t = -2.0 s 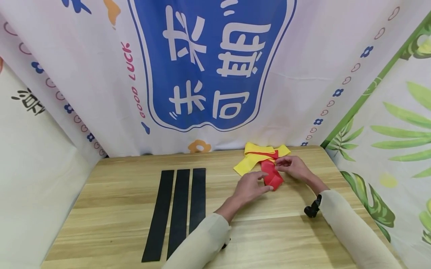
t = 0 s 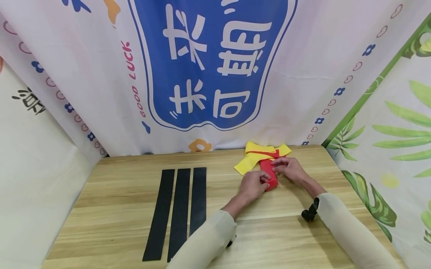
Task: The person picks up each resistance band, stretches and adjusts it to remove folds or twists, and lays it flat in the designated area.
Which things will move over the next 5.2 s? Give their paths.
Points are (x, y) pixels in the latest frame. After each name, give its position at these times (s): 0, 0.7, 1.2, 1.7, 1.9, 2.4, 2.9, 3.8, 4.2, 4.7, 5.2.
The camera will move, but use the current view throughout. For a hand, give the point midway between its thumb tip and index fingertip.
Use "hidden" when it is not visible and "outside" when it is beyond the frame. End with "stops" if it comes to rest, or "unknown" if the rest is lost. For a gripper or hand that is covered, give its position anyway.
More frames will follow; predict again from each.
red resistance band: (269, 175) (267, 172) (264, 170) (260, 171) (259, 171) (257, 173) (253, 183) (249, 191) stops
left hand: (264, 182) (260, 181) (250, 171) (243, 166) (240, 165) (234, 165) (228, 169) (218, 179) stops
right hand: (266, 166) (263, 165) (265, 166) (262, 168) (262, 169) (260, 174) (254, 182) (255, 188) (262, 180) (266, 169) (262, 168)

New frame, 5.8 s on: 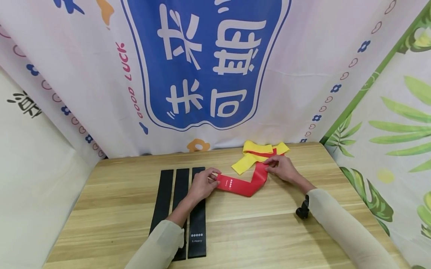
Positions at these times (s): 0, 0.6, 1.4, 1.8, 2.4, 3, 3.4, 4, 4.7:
red resistance band: (248, 190) (247, 189) (246, 189) (245, 188) (243, 185) (240, 180) (240, 178) (241, 178) (237, 179)
left hand: (215, 178) (213, 178) (211, 179) (210, 180) (206, 181) (202, 180) (201, 180) (200, 185) (196, 191)
right hand: (259, 166) (259, 167) (261, 170) (265, 170) (268, 172) (269, 175) (270, 173) (269, 168) (262, 162)

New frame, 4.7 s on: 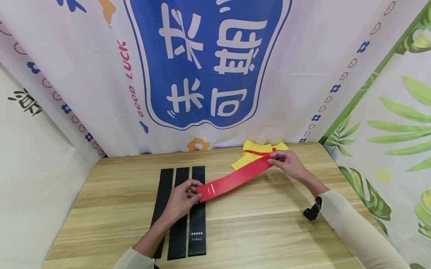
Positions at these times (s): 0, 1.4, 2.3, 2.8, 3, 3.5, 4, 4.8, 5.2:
red resistance band: (237, 178) (227, 183) (223, 187) (220, 190) (219, 192) (216, 195) (215, 201) (215, 205) (215, 206)
left hand: (196, 190) (193, 206) (203, 219) (206, 226) (206, 229) (208, 233) (210, 240) (210, 246) (210, 245)
right hand: (262, 161) (244, 153) (228, 150) (219, 152) (217, 153) (209, 156) (206, 161) (206, 165) (205, 166)

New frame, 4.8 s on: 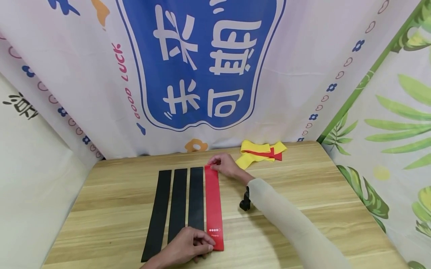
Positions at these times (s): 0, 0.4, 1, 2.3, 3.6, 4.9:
left hand: (208, 247) (208, 246) (208, 244) (210, 203) (222, 171) (232, 168)
right hand: (204, 166) (203, 167) (204, 167) (222, 164) (256, 162) (246, 161)

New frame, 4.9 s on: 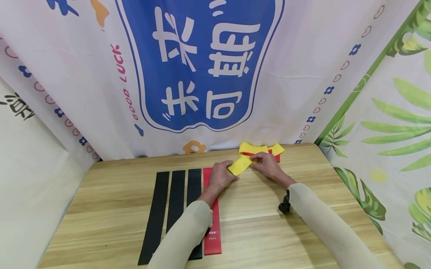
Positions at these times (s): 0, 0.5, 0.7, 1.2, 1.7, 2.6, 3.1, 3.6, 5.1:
yellow resistance band: (245, 161) (244, 162) (244, 162) (246, 165) (247, 169) (246, 174) (246, 175) (249, 179) (254, 177)
left hand: (230, 170) (229, 170) (228, 170) (228, 175) (228, 180) (227, 186) stops
right hand: (245, 162) (245, 163) (244, 164) (244, 170) (245, 177) (242, 185) (246, 183) (257, 173) (274, 156)

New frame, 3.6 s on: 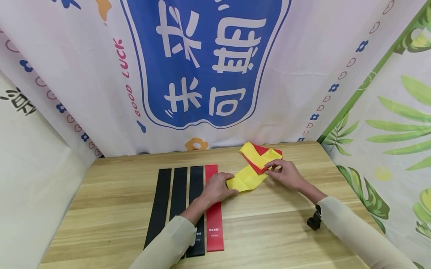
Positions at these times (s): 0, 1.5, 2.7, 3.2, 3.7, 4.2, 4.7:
yellow resistance band: (253, 177) (257, 174) (263, 185) (266, 191) stops
left hand: (230, 184) (227, 183) (231, 193) (233, 202) stops
right hand: (260, 170) (276, 154) (286, 164) (288, 171) stops

